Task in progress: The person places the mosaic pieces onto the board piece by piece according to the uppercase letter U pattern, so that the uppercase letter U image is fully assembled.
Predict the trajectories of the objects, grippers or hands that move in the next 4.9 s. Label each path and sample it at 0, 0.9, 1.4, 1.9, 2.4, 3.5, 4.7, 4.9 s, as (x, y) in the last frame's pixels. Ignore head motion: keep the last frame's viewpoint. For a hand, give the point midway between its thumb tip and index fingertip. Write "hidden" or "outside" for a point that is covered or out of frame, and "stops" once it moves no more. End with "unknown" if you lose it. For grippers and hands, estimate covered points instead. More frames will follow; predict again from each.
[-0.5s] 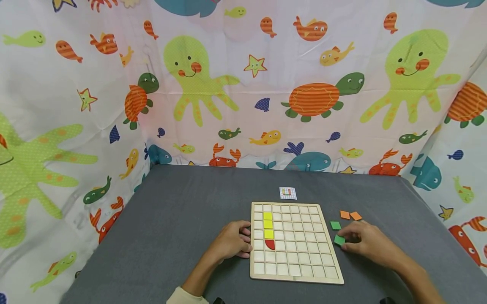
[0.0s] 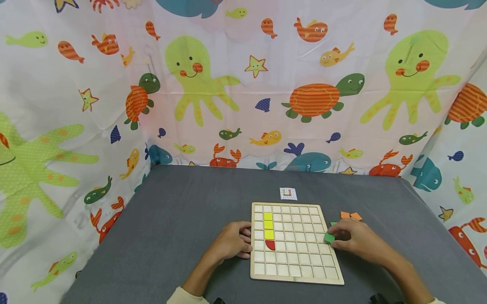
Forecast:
green square tile: (329, 238) (298, 237) (289, 241) (283, 244) stops
right hand: (328, 239) (299, 237) (288, 241) (282, 244) (281, 244) (297, 234) (330, 226) (332, 226)

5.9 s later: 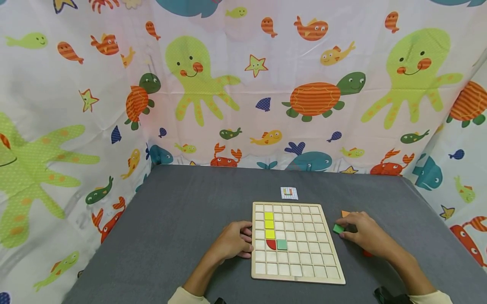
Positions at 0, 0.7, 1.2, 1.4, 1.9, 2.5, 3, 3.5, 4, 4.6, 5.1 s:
green square tile: (339, 229) (329, 229) (315, 234) (310, 236) (299, 240) (293, 245) stops
right hand: (336, 228) (328, 229) (314, 233) (308, 235) (298, 239) (292, 244) (293, 245) (305, 241) (325, 240) (343, 242) (353, 243)

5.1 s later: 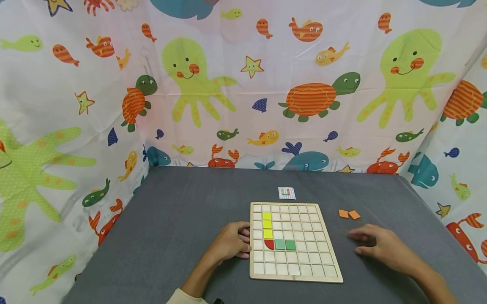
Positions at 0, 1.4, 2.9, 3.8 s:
red quarter-circle tile: hidden (359, 245) (305, 243) (301, 245)
right hand: (350, 242) (352, 243) (300, 242) (298, 240)

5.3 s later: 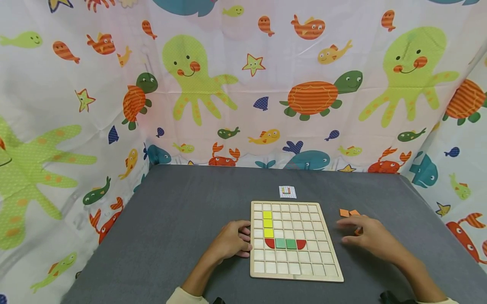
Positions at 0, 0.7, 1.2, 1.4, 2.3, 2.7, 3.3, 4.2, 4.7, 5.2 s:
orange square tile: (359, 231) (359, 231) (360, 235) (361, 235) (346, 231) (331, 227) (315, 228) (301, 232) stops
right hand: (338, 232) (356, 232) (359, 234) (359, 234) (344, 232) (329, 228) (314, 228) (301, 231) (301, 231) (304, 228)

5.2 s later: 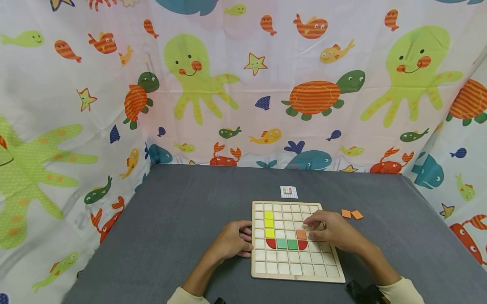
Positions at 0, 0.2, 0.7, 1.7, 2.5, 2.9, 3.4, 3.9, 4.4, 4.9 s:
orange square tile: (346, 214) (346, 214) (346, 214) (346, 214) (345, 215) (344, 216) (334, 215) (319, 216) (307, 218) (301, 224)
right hand: (306, 228) (311, 226) (326, 220) (345, 215) (344, 214) (343, 215) (332, 215) (317, 215) (307, 217) (300, 222)

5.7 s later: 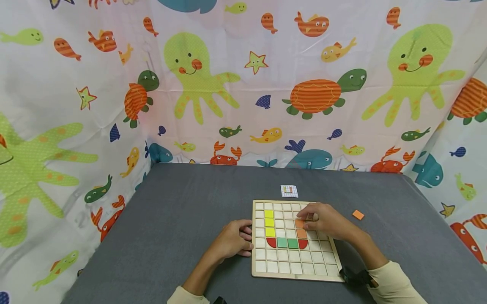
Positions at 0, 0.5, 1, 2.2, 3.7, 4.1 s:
orange square tile: (358, 215) (358, 215) hidden (359, 215) (342, 215) (329, 213)
right hand: (300, 221) (306, 219) (323, 215) (354, 214) (341, 214) (327, 212)

